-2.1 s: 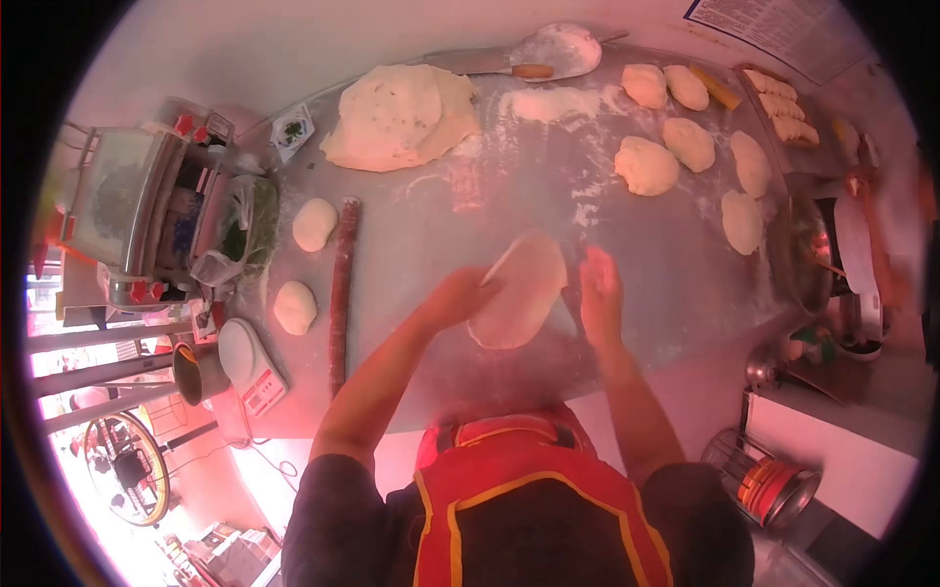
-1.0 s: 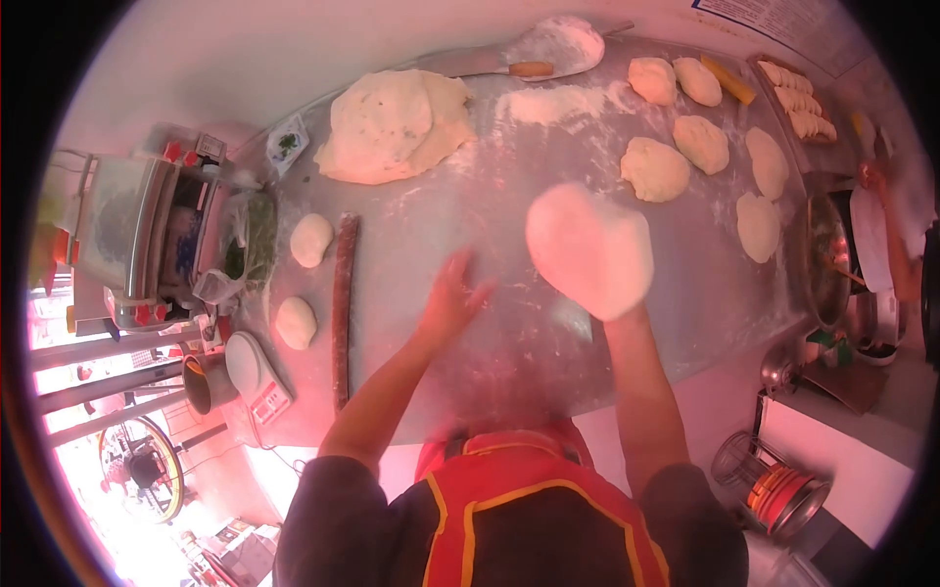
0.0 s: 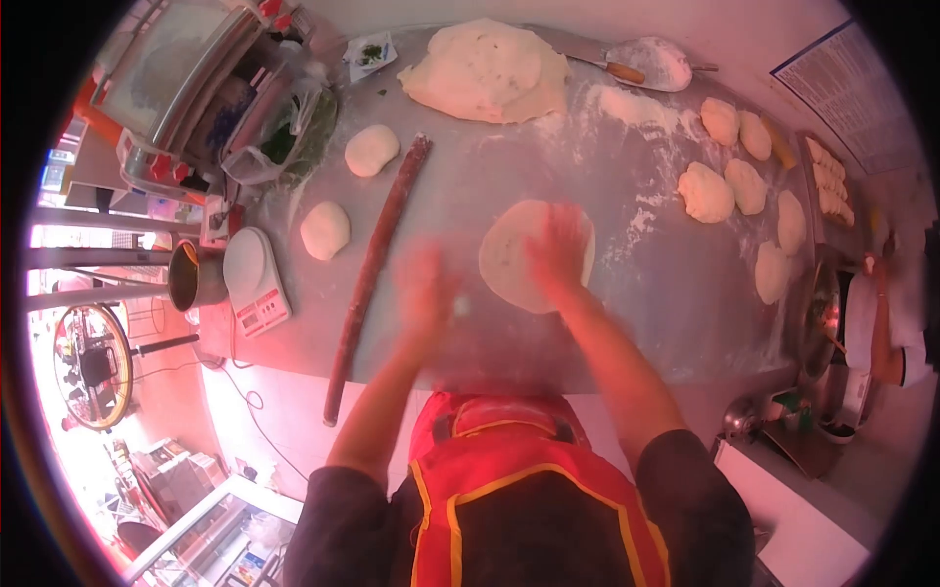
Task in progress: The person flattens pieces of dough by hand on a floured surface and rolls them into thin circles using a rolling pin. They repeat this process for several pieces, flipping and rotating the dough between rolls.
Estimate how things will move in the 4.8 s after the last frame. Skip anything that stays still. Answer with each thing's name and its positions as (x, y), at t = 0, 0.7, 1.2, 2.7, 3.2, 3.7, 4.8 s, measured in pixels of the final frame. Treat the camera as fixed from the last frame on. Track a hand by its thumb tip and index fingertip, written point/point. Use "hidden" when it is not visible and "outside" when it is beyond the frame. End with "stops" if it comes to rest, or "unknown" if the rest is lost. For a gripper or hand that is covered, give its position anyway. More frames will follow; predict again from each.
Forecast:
flattened round dough sheet: (535, 255) (515, 252) stops
long wooden rolling pin: (369, 273) (492, 340) (465, 303) (433, 292) (407, 284) (482, 319) (513, 267)
left hand: (457, 274)/(434, 241) (460, 387)/(451, 369) (396, 399)/(380, 381) (393, 404)/(377, 403) (363, 388)/(348, 383) (430, 422)/(414, 421) (447, 240)/(446, 205)
right hand: (520, 242)/(544, 206) (548, 306)/(548, 268) (469, 232)/(464, 197) (398, 226)/(385, 195) (379, 214)/(369, 192) (463, 270)/(451, 236) (597, 322)/(617, 304)

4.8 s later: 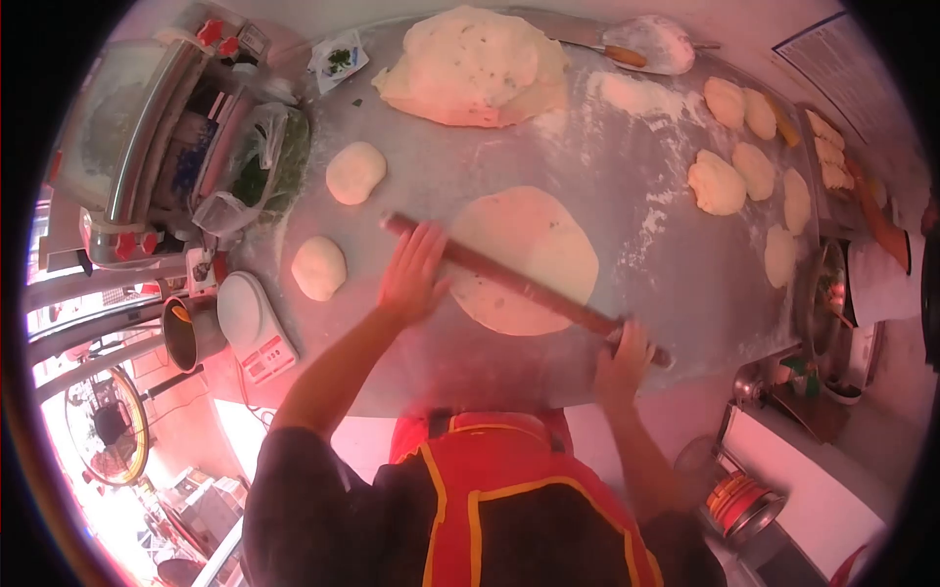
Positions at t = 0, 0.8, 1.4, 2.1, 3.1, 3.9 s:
flattened round dough sheet: (521, 260) (521, 260) (521, 260) (521, 260) (338, 274) (470, 61)
long wooden rolling pin: (526, 288) (534, 331) (582, 320) (402, 318) (411, 226) (411, 226)
left hand: (452, 266)/(447, 228) (493, 301)/(496, 261) (509, 295)/(516, 271) (389, 402)/(371, 394) (378, 255)/(367, 242) (347, 173)/(331, 161)
right hand: (616, 334)/(634, 312) (582, 409)/(597, 387) (651, 370)/(658, 352) (383, 240)/(373, 206) (578, 299)/(582, 279) (594, 113)/(615, 85)

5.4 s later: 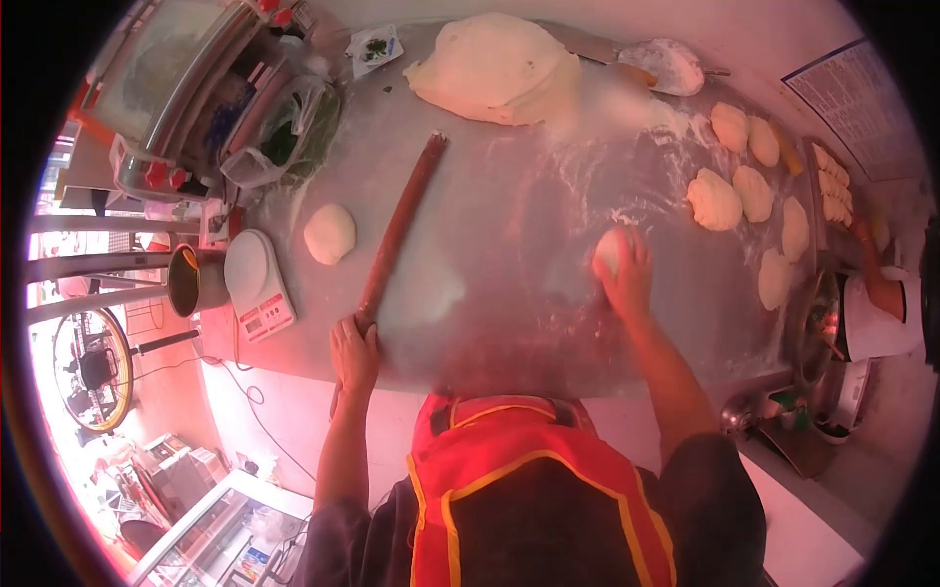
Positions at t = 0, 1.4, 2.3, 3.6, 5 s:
long wooden rolling pin: (382, 267) (536, 254) (518, 317) (533, 287) (489, 353)
dough piece: (615, 254) (543, 270) (543, 270) (543, 270) (546, 240)
left hand: (372, 331)/(355, 318) (484, 238)/(475, 202) (455, 326)/(455, 302) (469, 279)/(456, 239) (459, 350)/(461, 334)
right hand: (595, 260)/(617, 231) (616, 284)/(635, 258) (602, 308)/(612, 289) (604, 312)/(627, 283) (521, 235)/(524, 198)

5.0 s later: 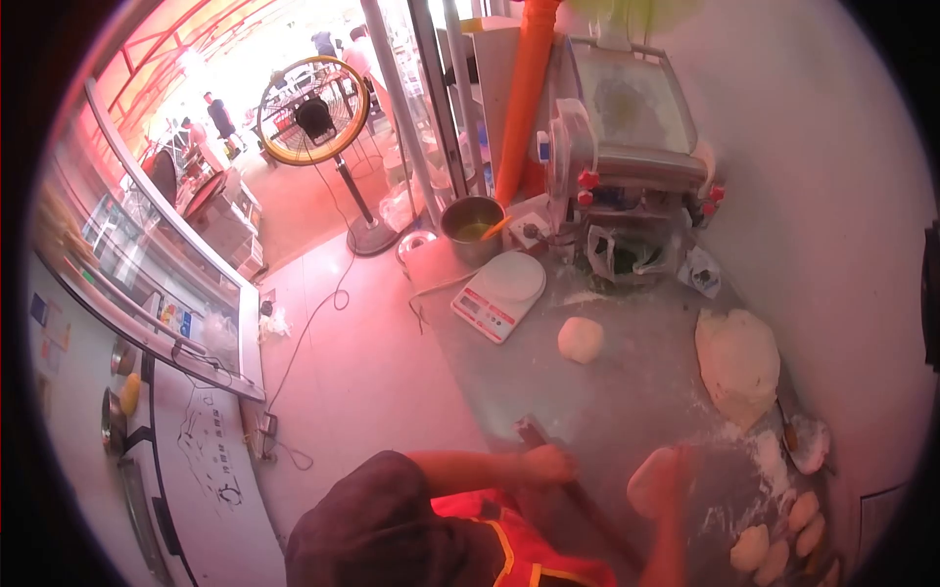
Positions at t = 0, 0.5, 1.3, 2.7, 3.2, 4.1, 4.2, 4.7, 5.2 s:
long wooden rolling pin: (583, 502) (634, 546) (633, 543) (636, 503) (661, 542) (687, 505) (685, 499) (656, 497) (652, 414)
dough piece: (655, 483) (644, 503) (648, 490) (648, 490) (648, 490) (648, 490) (648, 490) (648, 490) (613, 483)
left hand: (551, 482)/(566, 476) (561, 487)/(572, 479) (513, 484)/(518, 473) (470, 475)/(478, 469) (577, 457)/(592, 449) (656, 467)/(675, 451) (679, 465)/(698, 449) (543, 428)/(543, 412) unknown
right hand: (657, 465)/(680, 449) (647, 510)/(674, 502) (627, 551)/(649, 544) (657, 470)/(682, 454) (625, 586)/(649, 575) (610, 578)/(635, 578) (623, 572)/(650, 572) (664, 521)/(693, 513) unknown

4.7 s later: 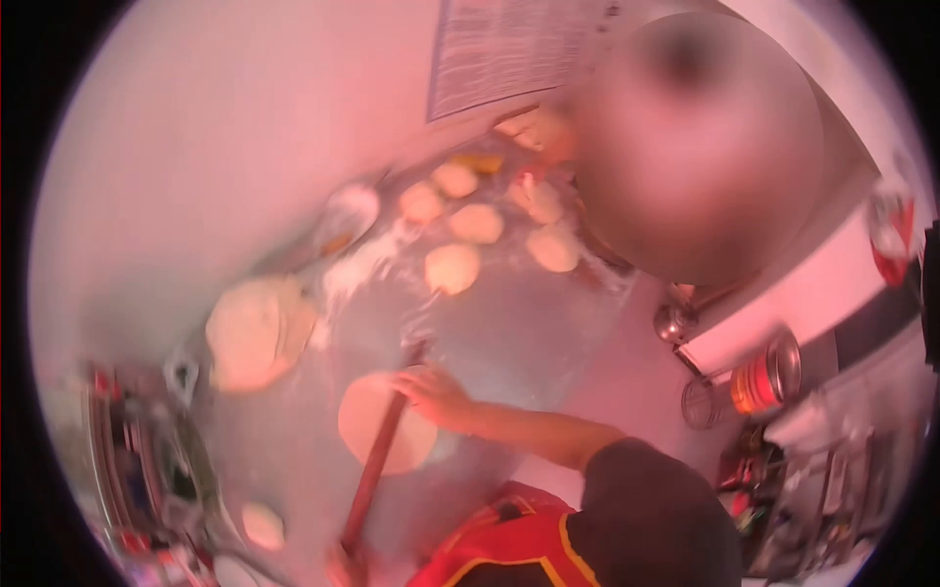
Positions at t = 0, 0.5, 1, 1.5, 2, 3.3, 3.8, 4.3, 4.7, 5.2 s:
long wooden rolling pin: (379, 455) (292, 490) (292, 490) (292, 490) (292, 490) (336, 513) (388, 448) (371, 426) (391, 470) (370, 439)
dough piece: (388, 421) (387, 469) (387, 518) (366, 524) (348, 482) (384, 459) (358, 441) stops

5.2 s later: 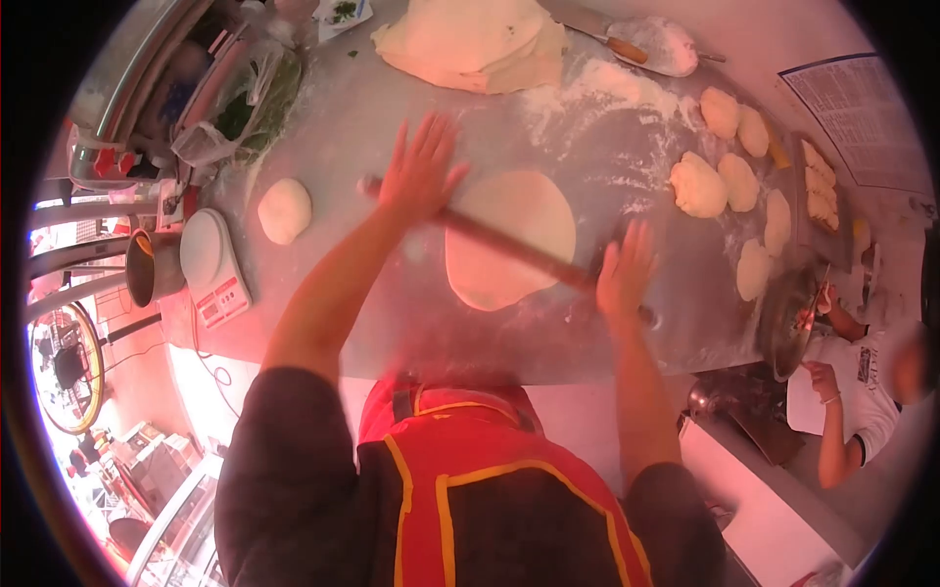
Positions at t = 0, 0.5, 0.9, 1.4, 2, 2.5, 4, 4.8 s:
long wooden rolling pin: (508, 247) (467, 321) (438, 348) (502, 274) (506, 277) (494, 316) (629, 230) (631, 206)
dough piece: (510, 239) (498, 248) (417, 246) (521, 255) (521, 255) (521, 255) (526, 240) (564, 273)
left hand: (457, 182)/(447, 137) (392, 327)/(399, 311) (394, 359)/(398, 343) (439, 247)/(426, 210) (431, 260)/(422, 222) (416, 300)/(403, 261) (470, 240)/(451, 232) (556, 316)/(550, 308)
right hand: (608, 255)/(633, 231) (514, 203)/(521, 188) (418, 202)/(425, 190) (602, 297)/(622, 274) (590, 316)/(609, 290) (575, 344)/(593, 317) (647, 296)/(663, 284) (613, 265)/(618, 264)

